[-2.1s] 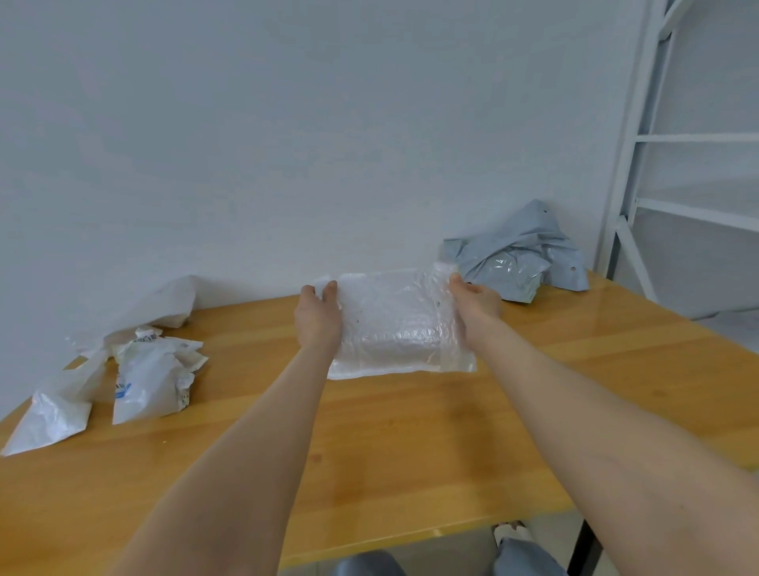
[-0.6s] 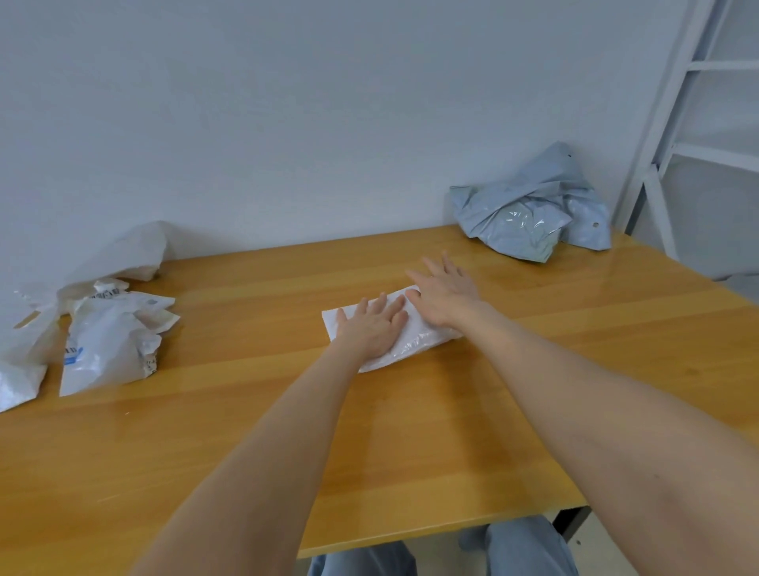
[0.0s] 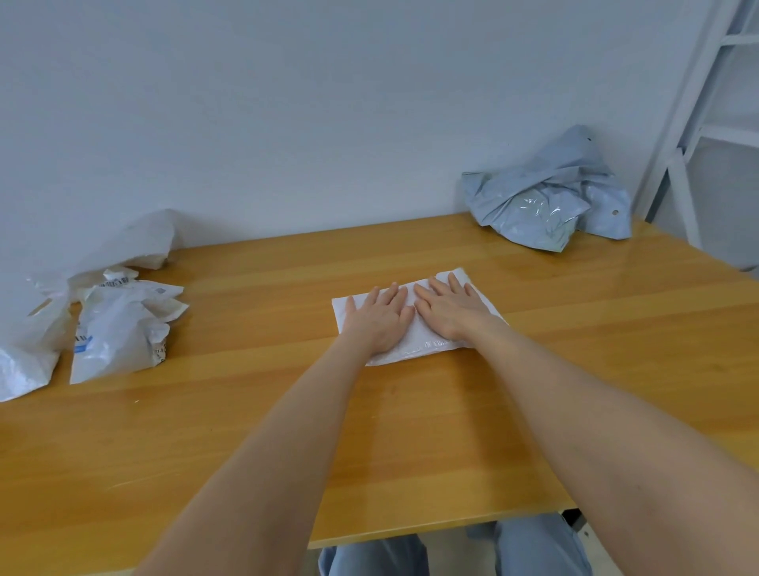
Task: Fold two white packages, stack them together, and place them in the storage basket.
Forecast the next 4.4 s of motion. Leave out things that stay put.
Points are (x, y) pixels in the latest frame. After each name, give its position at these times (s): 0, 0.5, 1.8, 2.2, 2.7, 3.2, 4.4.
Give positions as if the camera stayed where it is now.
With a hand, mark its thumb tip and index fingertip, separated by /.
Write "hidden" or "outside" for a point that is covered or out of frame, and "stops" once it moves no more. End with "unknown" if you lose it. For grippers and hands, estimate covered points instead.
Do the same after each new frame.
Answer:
white padded bubble mailer: (414, 318) (417, 319) (451, 317) stops
left hand: (407, 304)/(401, 286) (407, 303)/(403, 285) (435, 291)/(433, 269) (435, 294)/(434, 273) (435, 293)/(432, 274) (436, 293)/(432, 274) (443, 316)/(433, 289)
right hand: (421, 296)/(418, 280) (420, 297)/(418, 281) (451, 291)/(456, 273) (454, 283)/(461, 267) (454, 285)/(462, 269) (457, 285)/(471, 273) (456, 304)/(471, 284)

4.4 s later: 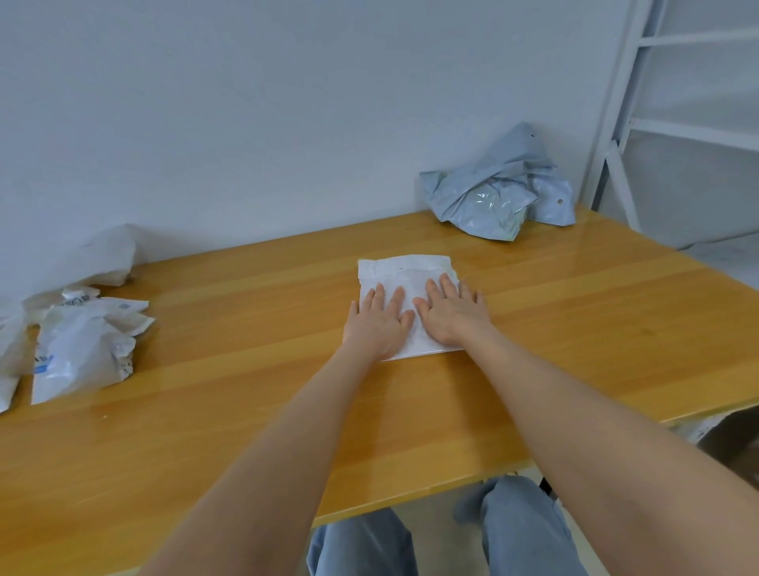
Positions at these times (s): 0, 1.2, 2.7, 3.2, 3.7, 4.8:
white padded bubble mailer: (409, 303) (382, 310) stops
white plastic mailer with printed label: (84, 349) (84, 349) (362, 259) (369, 245) (373, 251) (331, 262)
left hand: (407, 308)/(396, 283) (190, 307)/(165, 270) (335, 285)/(334, 254) (355, 265)/(348, 281) (322, 284)/(322, 271) (240, 237)/(283, 268)
right hand: (418, 295)/(432, 276) (235, 302)/(245, 277) (383, 257)/(391, 263) (408, 252)/(421, 252) (423, 267)/(428, 256) (397, 262)/(373, 240)

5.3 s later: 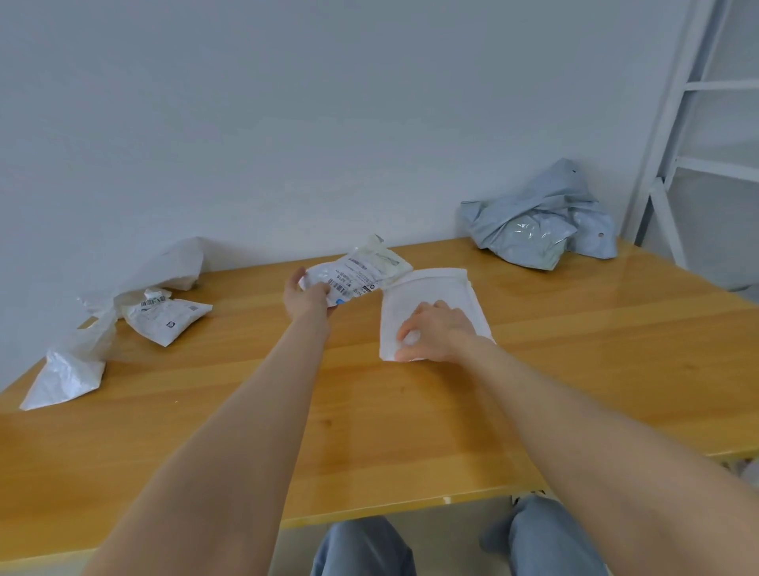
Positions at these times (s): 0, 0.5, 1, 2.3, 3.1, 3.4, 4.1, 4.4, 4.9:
white padded bubble mailer: (432, 304) (480, 292) stops
white plastic mailer with printed label: (357, 272) (401, 296) (392, 317) (381, 339) stops
left hand: (328, 291)/(305, 267) (365, 288)/(355, 275) (345, 283)/(339, 294) (370, 322)/(374, 309) (367, 325)/(373, 312) (366, 323)/(372, 312) (364, 326)/(374, 314) stops
right hand: (396, 354)/(396, 338) (428, 259)/(449, 282) (428, 280)/(431, 294) (388, 317)/(392, 314) (387, 320)/(393, 307) (387, 320)/(392, 308) (386, 315)/(390, 300) (386, 322)/(391, 307) (385, 321)/(389, 307)

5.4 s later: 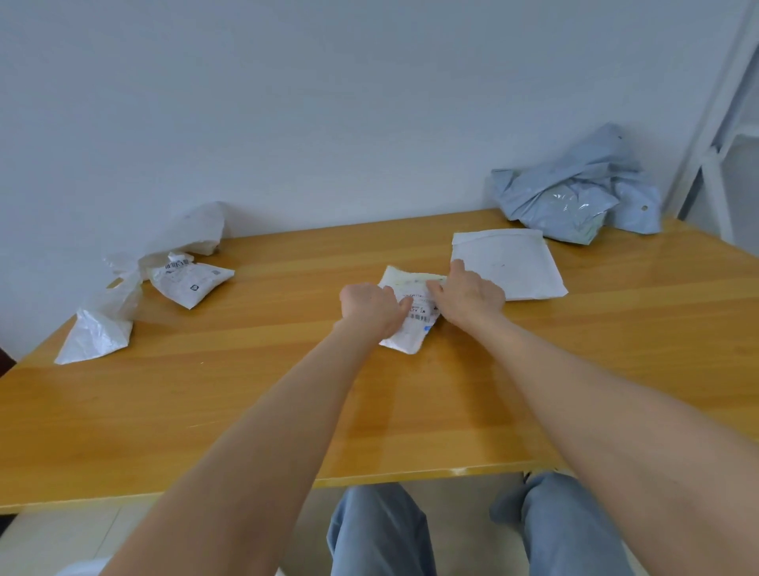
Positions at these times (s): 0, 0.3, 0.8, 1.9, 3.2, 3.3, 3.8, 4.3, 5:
left hand: (402, 295)/(376, 311) (384, 287)/(374, 278) (398, 292)/(392, 275) (403, 294)/(396, 290) (397, 297)/(395, 279) (397, 293)/(394, 278) (396, 298)/(393, 280) (395, 298)/(392, 279) (376, 285)/(354, 285)
right hand: (434, 276)/(455, 271) (422, 282)/(432, 280) (413, 269)/(413, 257) (415, 282)/(417, 276) (419, 292)/(421, 278) (419, 289)/(419, 278) (420, 295)/(420, 281) (419, 296)/(419, 280) (434, 279)/(456, 276)

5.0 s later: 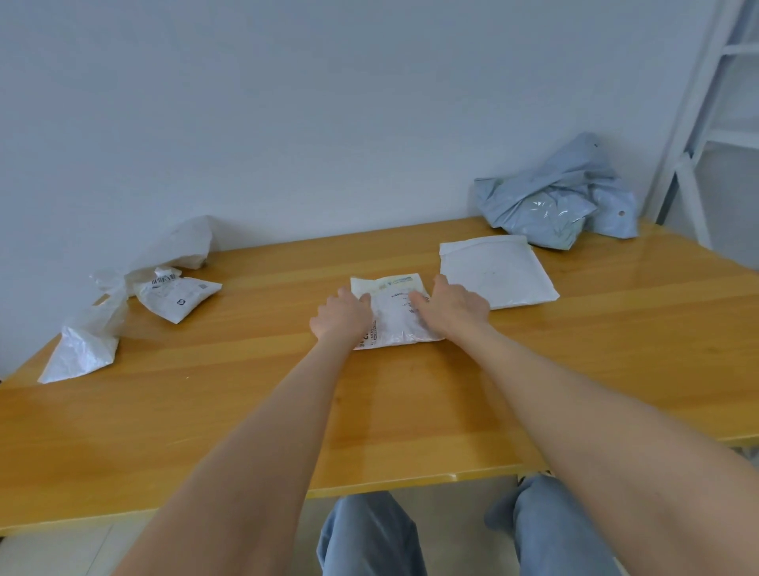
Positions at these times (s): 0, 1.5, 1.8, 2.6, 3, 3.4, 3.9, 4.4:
white padded bubble mailer: (496, 271) (365, 269) (374, 285) (410, 313) (408, 321) (390, 329) (386, 329) (379, 339)
white plastic mailer with printed label: (394, 311) (394, 316) (402, 321) (420, 278) (413, 288) (395, 306) (386, 309) (379, 315)
left hand: (360, 295)/(339, 295) (350, 269)/(332, 284) (354, 292)/(337, 302) (382, 272)/(375, 301) (370, 309)/(366, 289) (357, 281)/(326, 286) (349, 292)/(343, 311) (336, 293)/(332, 319)
right hand: (416, 287)/(438, 285) (421, 304)/(437, 298) (412, 305)/(420, 303) (446, 294)/(447, 294) (441, 263)/(479, 250) (417, 288)/(435, 295) (415, 289)/(440, 287) (429, 282)/(446, 291)

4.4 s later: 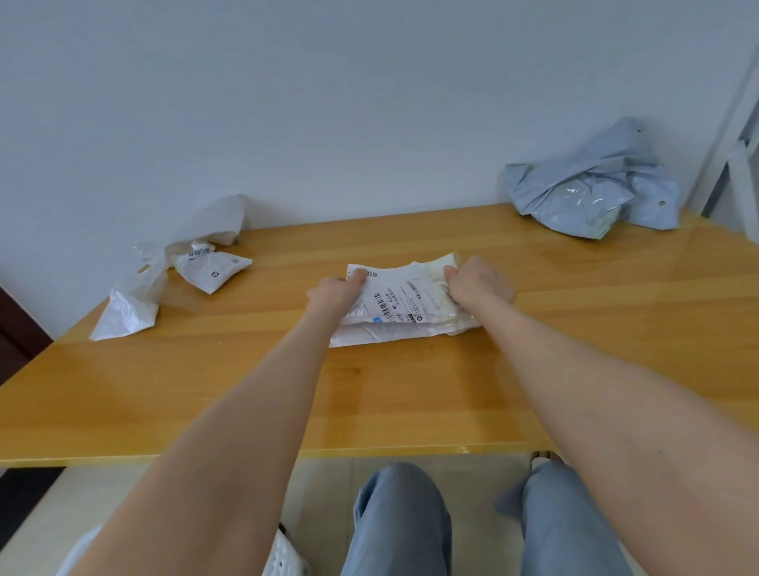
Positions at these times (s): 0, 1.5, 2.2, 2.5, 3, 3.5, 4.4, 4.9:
white padded bubble mailer: (401, 318) (142, 491) outside outside outside hidden hidden hidden
white plastic mailer with printed label: (402, 295) (127, 465) outside outside outside outside outside outside
left hand: (361, 269)/(356, 295) (13, 500)/(21, 520) outside outside outside outside outside outside
right hand: (454, 264)/(471, 273) (165, 390)/(200, 377) (145, 552)/(163, 548) outside/(165, 572) outside outside outside outside

